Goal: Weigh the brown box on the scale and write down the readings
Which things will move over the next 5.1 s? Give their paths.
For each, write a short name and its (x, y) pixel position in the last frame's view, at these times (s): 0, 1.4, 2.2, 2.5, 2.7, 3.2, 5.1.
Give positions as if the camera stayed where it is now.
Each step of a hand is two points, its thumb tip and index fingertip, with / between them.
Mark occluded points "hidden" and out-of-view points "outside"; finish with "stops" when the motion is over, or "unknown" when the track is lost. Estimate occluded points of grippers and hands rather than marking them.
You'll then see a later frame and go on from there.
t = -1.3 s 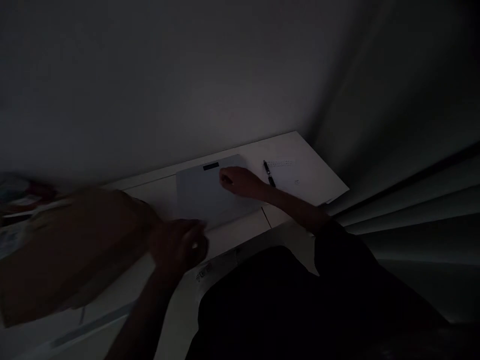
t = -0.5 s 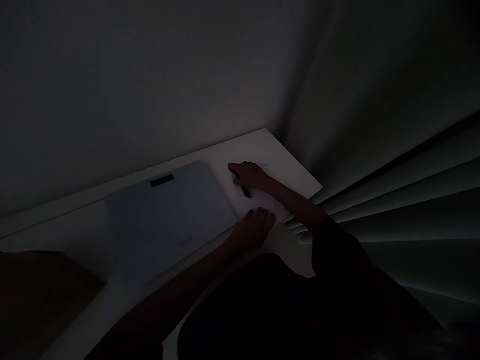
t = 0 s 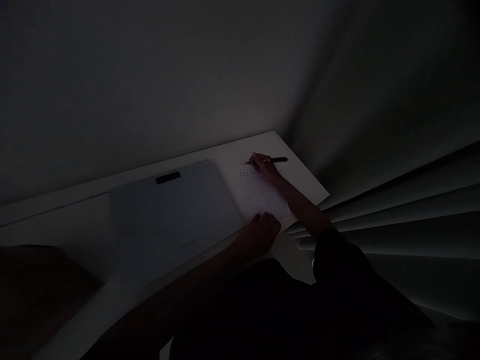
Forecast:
brown cardboard box: (37, 295) (37, 295) (37, 295) (37, 295) (37, 295) (37, 295) outside
black pen: (270, 160) (259, 166) (258, 176) (254, 185) stops
right hand: (250, 155)/(249, 163) (242, 168)/(250, 174) (242, 168)/(247, 170) (250, 173)/(242, 173) (251, 174)/(242, 173) (252, 173)/(242, 171) outside

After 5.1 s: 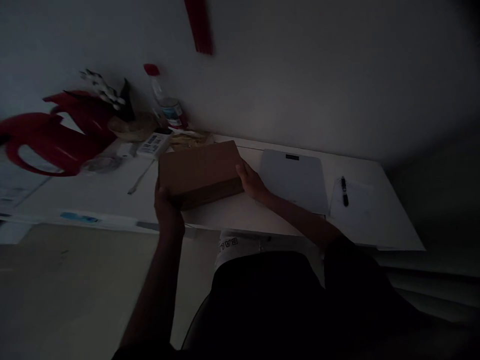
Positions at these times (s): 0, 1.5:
brown cardboard box: (202, 174) (320, 169)
right hand: (235, 163)/(233, 157) (343, 176)/(333, 165)

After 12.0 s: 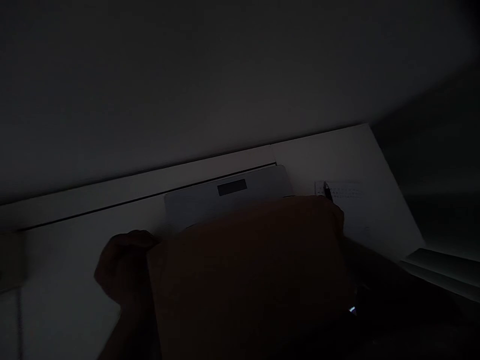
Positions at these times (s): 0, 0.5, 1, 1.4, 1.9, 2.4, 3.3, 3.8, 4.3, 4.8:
brown cardboard box: (247, 285) (247, 285) (247, 285) (247, 285) (247, 285) (247, 285) (247, 241) (240, 223) (223, 217) (116, 249)

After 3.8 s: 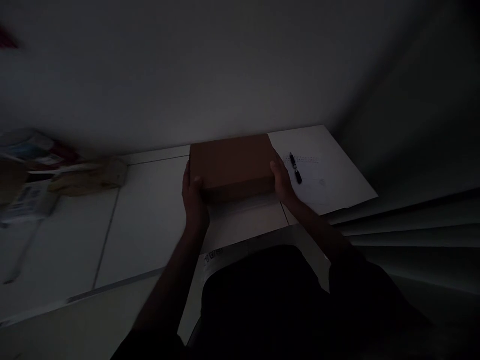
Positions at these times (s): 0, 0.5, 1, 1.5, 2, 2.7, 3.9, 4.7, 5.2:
brown cardboard box: (233, 168) (225, 167) (170, 178) (138, 205) (150, 209) (128, 218) stops
black pen: (295, 168) (295, 168) (295, 168) (295, 168) (295, 168) (295, 168) (298, 146) (308, 154) (308, 154)
left hand: (199, 178)/(194, 160) (182, 182)/(176, 164) (110, 215)/(83, 189) (44, 263)/(14, 245) (60, 264)/(30, 250) (164, 204)/(148, 185) (306, 215)/(312, 210) stops
right hand: (273, 159)/(267, 147) (259, 156)/(254, 141) (191, 163)/(194, 144) (136, 190)/(141, 169) (138, 196)/(142, 176) (221, 173)/(219, 183) (298, 145)/(295, 145) (291, 152)/(296, 160) (292, 152)/(296, 160)

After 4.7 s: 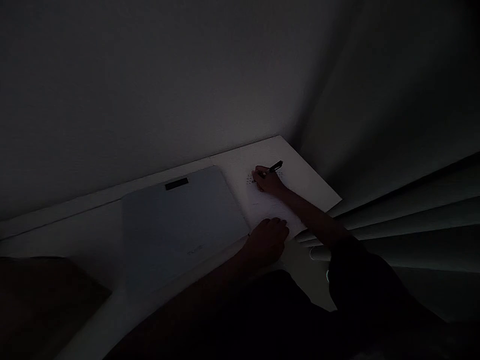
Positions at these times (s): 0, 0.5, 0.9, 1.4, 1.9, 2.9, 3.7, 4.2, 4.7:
brown cardboard box: (43, 304) (43, 304) (43, 304) (43, 304) (43, 304) (43, 304) (90, 268) (79, 275) (97, 238)
black pen: (270, 170) (269, 170) (268, 169) (266, 183) (265, 187) (260, 188) stops
left hand: (280, 239)/(286, 232) (281, 238)/(287, 231) (280, 238)/(286, 231) (280, 237)/(286, 230) (280, 238)/(286, 230) outside unknown
right hand: (251, 172)/(258, 180) (252, 172)/(258, 179) (252, 173)/(259, 179) (265, 171)/(256, 169) (265, 177)/(256, 175) (245, 173)/(242, 176) outside/(27, 277) outside/(14, 286) (44, 270)/(67, 229)

